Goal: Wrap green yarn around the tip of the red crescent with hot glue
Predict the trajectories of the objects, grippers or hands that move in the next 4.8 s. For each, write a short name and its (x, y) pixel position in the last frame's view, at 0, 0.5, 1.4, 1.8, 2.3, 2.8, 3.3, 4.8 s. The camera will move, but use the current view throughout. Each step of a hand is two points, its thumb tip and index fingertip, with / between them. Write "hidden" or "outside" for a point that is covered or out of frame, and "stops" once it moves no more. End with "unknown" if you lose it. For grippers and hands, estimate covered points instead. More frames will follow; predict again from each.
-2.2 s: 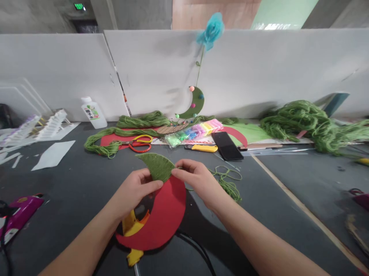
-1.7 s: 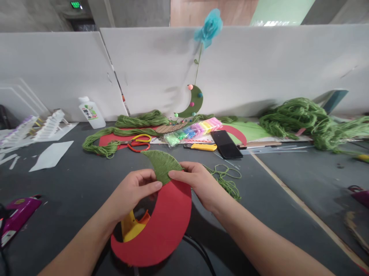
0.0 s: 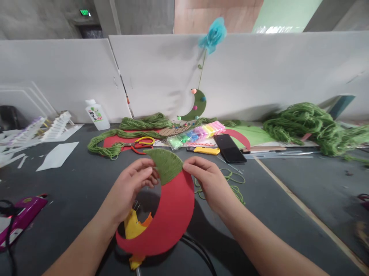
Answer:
red crescent with green yarn-wrapped tip: (176, 205) (187, 168) (161, 146) (140, 135) (125, 133) (146, 129) (179, 151) (149, 143)
yellow hot glue gun: (135, 228) (135, 228) (135, 228) (135, 228) (135, 228) (135, 228) (135, 228) (130, 249)
small loose tangle of green yarn: (232, 182) (232, 182) (232, 182) (216, 185) (196, 181) (163, 183) hidden (223, 164)
left hand: (155, 167)/(159, 166) (156, 168)/(152, 187) (143, 157)/(145, 159) (128, 150)/(127, 153) (114, 149)/(110, 149) (128, 148)/(127, 149) (150, 160)/(152, 160) (135, 149)/(128, 158)
right hand: (183, 165)/(184, 171) (198, 148)/(198, 154) (162, 176)/(159, 168) (172, 176)/(170, 173) (184, 165)/(186, 169) (169, 160)/(165, 165) unknown

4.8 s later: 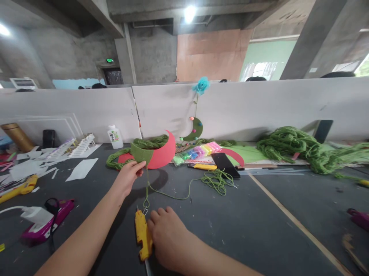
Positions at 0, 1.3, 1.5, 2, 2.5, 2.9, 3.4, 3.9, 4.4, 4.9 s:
red crescent with green yarn-wrapped tip: (158, 157) (172, 185) (174, 189) (173, 185) (172, 185) (172, 185) (170, 182) stops
yellow hot glue gun: (143, 234) (185, 184) (191, 177) (189, 176) (190, 176) (189, 176) (191, 175) (188, 177) (187, 179) (189, 177)
left hand: (148, 161)/(143, 168) (166, 184)/(169, 189) (168, 191)/(169, 192) (167, 189)/(165, 190) (168, 190)/(165, 191) (167, 190)/(165, 190) (164, 185)/(164, 186) (163, 183)/(161, 182) (162, 182)/(160, 182) (164, 184)/(163, 183)

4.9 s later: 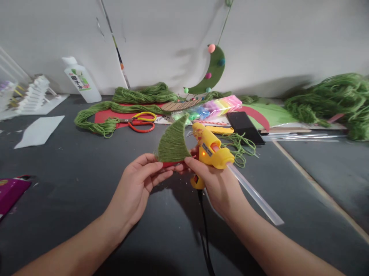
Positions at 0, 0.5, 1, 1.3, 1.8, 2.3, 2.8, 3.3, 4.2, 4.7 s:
red crescent with green yarn-wrapped tip: (172, 160) (173, 160) (172, 159) (179, 159) (172, 162) (168, 146) (164, 140) (164, 142) (166, 142) (167, 143)
yellow hot glue gun: (210, 150) (211, 150) (209, 151) (218, 145) (207, 138) (238, 158) (197, 180) (194, 180) (195, 180) (196, 177)
left hand: (166, 161)/(165, 159) (163, 159)/(159, 158) (162, 158)/(158, 157) (160, 156)/(161, 159) (165, 162)/(168, 159) (147, 143)/(149, 143) (145, 142)/(144, 143) (147, 145)/(147, 147) stops
right hand: (186, 157)/(191, 152) (185, 158)/(192, 154) (184, 158)/(192, 154) (194, 152)/(201, 150) (185, 150)/(189, 144) (199, 162)/(200, 155) (177, 182)/(184, 189) (175, 178)/(185, 187) (177, 178)/(185, 192) (179, 178)/(181, 188)

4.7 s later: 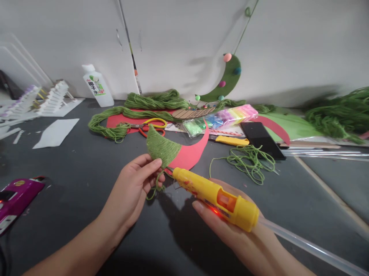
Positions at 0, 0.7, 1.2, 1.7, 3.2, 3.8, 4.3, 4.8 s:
red crescent with green yarn-wrapped tip: (183, 156) (184, 154) (181, 160) (183, 159) (178, 172) (174, 176) (174, 179) (174, 180)
yellow hot glue gun: (216, 199) (219, 197) (218, 198) (220, 197) (238, 189) (246, 188) stops
left hand: (164, 159)/(165, 160) (165, 161)/(165, 164) (162, 159)/(165, 161) (163, 159)/(168, 149) (159, 160)/(165, 146) (154, 160)/(160, 146) (152, 161)/(159, 144) (152, 161)/(158, 142)
right hand: (197, 199)/(198, 209) (201, 196)/(204, 210) (199, 197)/(204, 206) (200, 195)/(201, 202) (211, 187)/(203, 189) (216, 189)/(205, 193) (218, 190)/(207, 197) (219, 194)/(210, 201)

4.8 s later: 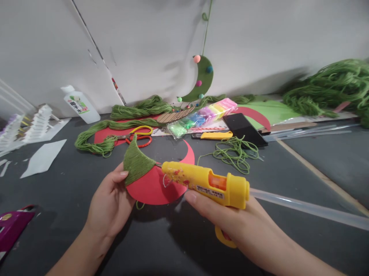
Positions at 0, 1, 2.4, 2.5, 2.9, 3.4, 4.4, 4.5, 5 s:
red crescent with green yarn-wrapped tip: (155, 186) (143, 147) (134, 145) (136, 143) (141, 154) (147, 160) (154, 183) (155, 186) (153, 175)
yellow hot glue gun: (208, 185) (183, 215) (143, 250) stops
left hand: (130, 171)/(135, 151) (127, 156)/(125, 154) (124, 162)/(122, 156) (125, 162)/(122, 156) (129, 166)/(131, 155) (132, 171)/(133, 155) (136, 176)/(135, 155) (136, 177)/(137, 155) (134, 169)/(132, 170)
right hand: (186, 193)/(182, 201) (175, 228)/(182, 224) (146, 188)/(146, 174) (137, 193)/(139, 178) (145, 174)/(143, 179) (151, 169)/(151, 174) (157, 160)/(157, 153) (156, 158)/(157, 151) (155, 151)/(160, 158)

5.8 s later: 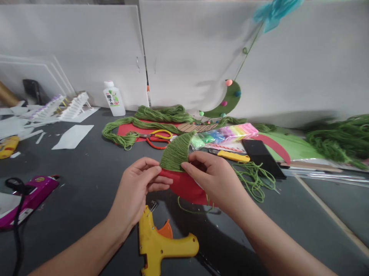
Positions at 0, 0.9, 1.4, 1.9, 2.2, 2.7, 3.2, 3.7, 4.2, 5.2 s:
red crescent with green yarn-wrapped tip: (182, 182) (184, 179) (186, 181) (188, 182) (187, 182) (188, 198) (192, 197) (196, 210) (192, 198) (165, 176)
left hand: (164, 165)/(159, 165) (169, 167)/(166, 167) (174, 173)/(174, 168) (173, 173)/(172, 170) (169, 171)/(165, 172) (174, 179)/(167, 181) (173, 178)/(167, 180) (176, 185)/(170, 188) (177, 179)/(176, 177) (168, 163)/(162, 153)
right hand: (186, 163)/(192, 173) (188, 167)/(189, 159) (189, 168)/(191, 172) (190, 168)/(194, 173) (191, 167)/(195, 172) (185, 175)/(185, 178) (189, 173)/(185, 180) (191, 178)/(190, 187) (193, 175)/(191, 182) (249, 190)/(239, 182)

